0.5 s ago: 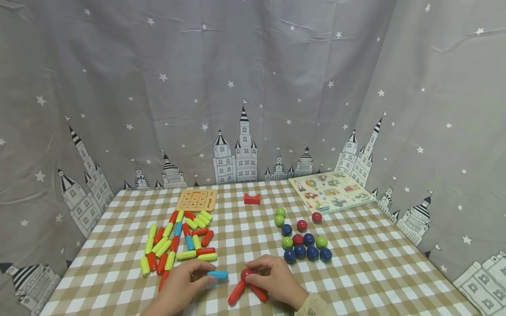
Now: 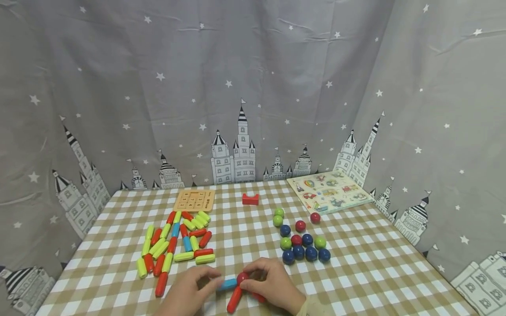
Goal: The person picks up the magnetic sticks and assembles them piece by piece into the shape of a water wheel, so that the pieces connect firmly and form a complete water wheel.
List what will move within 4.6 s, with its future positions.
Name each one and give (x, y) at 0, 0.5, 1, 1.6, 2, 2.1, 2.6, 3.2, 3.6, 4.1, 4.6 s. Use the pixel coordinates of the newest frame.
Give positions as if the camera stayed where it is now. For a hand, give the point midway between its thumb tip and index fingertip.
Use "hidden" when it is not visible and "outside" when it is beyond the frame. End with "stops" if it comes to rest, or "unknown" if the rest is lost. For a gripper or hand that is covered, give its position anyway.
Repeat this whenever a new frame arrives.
red magnetic stick: (259, 297) (258, 287) (257, 278) (252, 276) (253, 276) (254, 276) (253, 276) (252, 275) (252, 275) (251, 277) (249, 268)
red magnetic stick: (235, 299) (243, 301) (248, 300) (252, 299) (252, 299) (253, 299) (253, 298) (253, 298) (254, 297) (255, 298) (257, 291)
light blue magnetic stick: (228, 284) (229, 291) (232, 297) (238, 302) (238, 302) (238, 302) (238, 301) (238, 301) (240, 302) (242, 304) (253, 302)
yellow magnetic stick: (205, 259) (210, 264) (226, 282) (226, 292) (226, 292) (226, 292) (226, 291) (227, 290) (227, 292) (228, 298) (238, 304)
yellow magnetic stick: (183, 256) (183, 256) (183, 256) (186, 257) (191, 260) (190, 260) (191, 257) (202, 263) (214, 270) (224, 284) (227, 294)
red magnetic stick: (203, 252) (203, 252) (203, 252) (203, 251) (206, 254) (205, 255) (209, 269) (206, 258) stops
left hand: (212, 273) (199, 267) (214, 286) (175, 259) (181, 259) (181, 257) (186, 261) (197, 264) (204, 269) (214, 283) (201, 264)

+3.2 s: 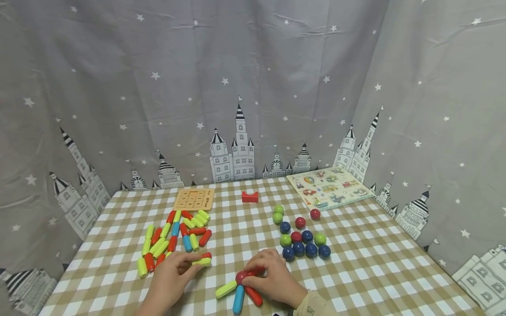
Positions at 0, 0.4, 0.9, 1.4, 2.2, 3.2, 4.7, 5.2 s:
red magnetic stick: (252, 273) (252, 272) (251, 275) (248, 266) (241, 265) (232, 259) (243, 263) (250, 266)
red magnetic stick: (253, 296) (254, 294) (255, 295) (257, 288) (259, 277) (249, 274) (245, 284) (246, 288)
light blue magnetic stick: (238, 299) (240, 300) (242, 302) (253, 300) (255, 297) (244, 291) (232, 297) (232, 299)
yellow magnetic stick: (226, 289) (227, 290) (228, 296) (238, 303) (242, 303) (231, 301) (220, 295) (219, 297)
yellow magnetic stick: (202, 262) (213, 269) (224, 282) (227, 292) (228, 298) hidden hidden hidden
red magnetic stick: (206, 256) (202, 258) (202, 258) (202, 258) (226, 280) hidden hidden hidden
dark blue magnetic ball: (288, 254) (288, 254) (288, 254) (288, 254) (288, 254) (288, 253) (261, 291) (261, 298)
dark blue magnetic ball: (298, 248) (298, 248) (298, 248) (298, 248) (298, 248) hidden (270, 255) (261, 261)
left hand: (197, 263) (204, 268) (214, 281) (201, 263) (215, 276) (235, 275) (233, 268) (238, 270)
right hand: (233, 275) (233, 275) (234, 276) (238, 275) (231, 277) (274, 251) (261, 253) (264, 248)

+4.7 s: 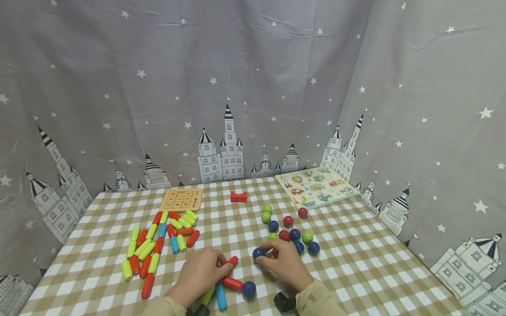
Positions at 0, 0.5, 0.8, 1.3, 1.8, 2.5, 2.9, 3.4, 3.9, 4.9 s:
red magnetic stick: (232, 262) (238, 265) (236, 267) (239, 287) (235, 296) (237, 295) (234, 296) (222, 301) stops
red magnetic stick: (233, 284) (235, 288) (235, 287) (225, 302) (218, 302) (219, 302) (218, 301) (208, 297) hidden hidden
light blue magnetic stick: (221, 297) (221, 299) (221, 299) (209, 297) hidden hidden hidden hidden hidden hidden
yellow magnetic stick: hidden hidden hidden hidden hidden hidden (229, 263) (239, 271) (242, 278) (242, 269)
red magnetic stick: hidden hidden hidden (233, 264) (239, 270) (239, 271) (240, 274) (240, 287) (240, 291) (239, 292)
dark blue magnetic ball: (259, 254) (249, 259) (249, 259) (257, 293) (248, 309) (250, 306) (245, 310) hidden hidden hidden
dark blue magnetic ball: (300, 248) (300, 248) (299, 244) (282, 237) (258, 255) (252, 262) (255, 267) (257, 293) (256, 299) (254, 301)
green magnetic ball: (273, 237) (273, 237) (273, 237) (273, 237) (273, 237) (273, 237) (272, 239) (261, 249) (255, 256) (252, 261)
left hand: (221, 268) (227, 270) (221, 275) (223, 282) (228, 273) (226, 276) (220, 282) (226, 272) stops
right hand: (250, 252) (252, 247) (285, 242) (270, 238) (248, 253) (249, 249) (261, 238) (250, 246) (245, 252) (242, 259)

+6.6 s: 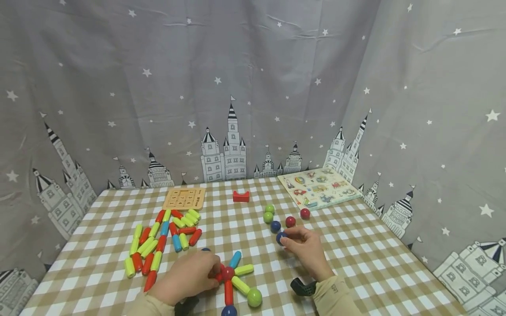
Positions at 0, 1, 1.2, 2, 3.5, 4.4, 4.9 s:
red magnetic stick: hidden hidden hidden (220, 293) (215, 267) (215, 267) hidden
light blue magnetic stick: (235, 260) (239, 257) (240, 257) (246, 269) stops
yellow magnetic stick: (244, 269) (250, 263) (247, 266) (244, 282) stops
yellow magnetic stick: (241, 285) (247, 283) (247, 283) (233, 293) stops
red magnetic stick: (150, 281) (150, 281) (150, 281) (150, 281) (152, 280) (154, 277) (218, 259)
dark blue magnetic ball: (206, 251) (207, 255) (207, 254) (227, 246) stops
dark blue magnetic ball: hidden hidden hidden (209, 307) (200, 258) stops
dark blue magnetic ball: (229, 312) (237, 310) (238, 310) hidden (208, 311) stops
dark blue magnetic ball: (281, 238) (266, 254) (261, 259) (260, 290) stops
green magnetic ball: (255, 298) (261, 292) (262, 292) (239, 308) stops
green magnetic ball: (308, 236) (308, 236) (301, 235) (283, 232) (259, 260) stops
left hand: (211, 280) (237, 267) (231, 271) (227, 275) (148, 288) (150, 279) (212, 260)

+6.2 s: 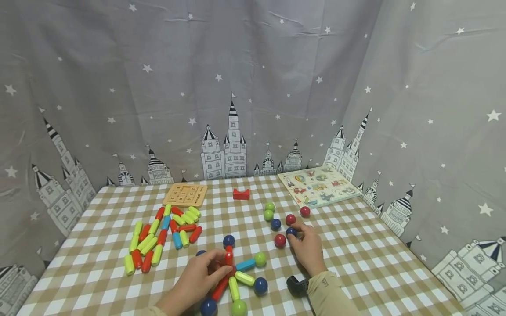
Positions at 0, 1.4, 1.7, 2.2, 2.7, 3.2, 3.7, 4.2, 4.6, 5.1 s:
yellow magnetic stick: (184, 238) (184, 238) (184, 238) (184, 238) (184, 238) (186, 241) (187, 238) (206, 253) stops
dark blue magnetic ball: (201, 253) (201, 253) (202, 257) (195, 265) (203, 278) stops
dark blue magnetic ball: (292, 233) (230, 249) stops
left hand: (224, 262) (221, 263) (197, 257) (197, 264) (180, 243) (183, 242) (181, 240) (202, 258) (200, 259) (197, 262)
right hand: (280, 229) (234, 257) (239, 262) (238, 261) (236, 257) (236, 257) (236, 256) (236, 256) (236, 256) (231, 242)

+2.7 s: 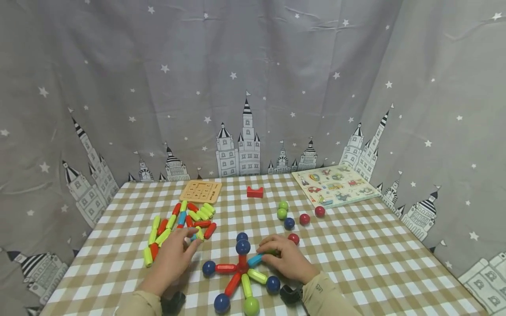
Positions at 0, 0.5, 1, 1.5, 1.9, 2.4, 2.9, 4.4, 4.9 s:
red magnetic stick: (226, 269) (226, 269) (226, 269) (226, 269) (226, 269) (226, 269) (227, 265) (227, 276) (226, 279)
red magnetic stick: hidden hidden hidden hidden hidden hidden (238, 250) (227, 259) (227, 262)
light blue magnetic stick: (255, 261) (255, 261) (254, 260) (254, 260) (254, 260) (256, 259) (253, 257) (251, 251) (250, 252)
yellow magnetic stick: (258, 276) (258, 276) (258, 276) (258, 276) (258, 276) (258, 276) (258, 269) (257, 261) (257, 262)
yellow magnetic stick: (200, 233) (200, 236) (201, 234) (219, 249) (218, 252) (221, 249) (221, 248) (212, 266) (212, 271)
dark blue magnetic ball: (242, 237) (242, 237) (242, 237) (242, 237) (242, 237) (243, 236) (235, 236) (214, 251) (212, 255)
dark blue magnetic ball: (222, 304) (222, 304) (222, 304) (222, 304) (222, 304) (222, 304) (222, 298) (230, 303) (233, 305)
dark blue magnetic ball: (273, 284) (273, 284) (273, 284) (273, 284) (273, 284) (273, 284) hidden (273, 255) (272, 255)
green magnetic ball: (251, 306) (251, 306) (251, 306) (251, 306) (251, 306) (251, 306) (252, 301) (263, 295) (265, 293)
left hand: (195, 238) (198, 238) (196, 235) (215, 254) (213, 255) (211, 258) (212, 255) (205, 259) (178, 246)
right hand: (249, 255) (249, 254) (249, 254) (248, 254) (248, 253) (244, 239) (238, 241) (257, 258) (255, 256)

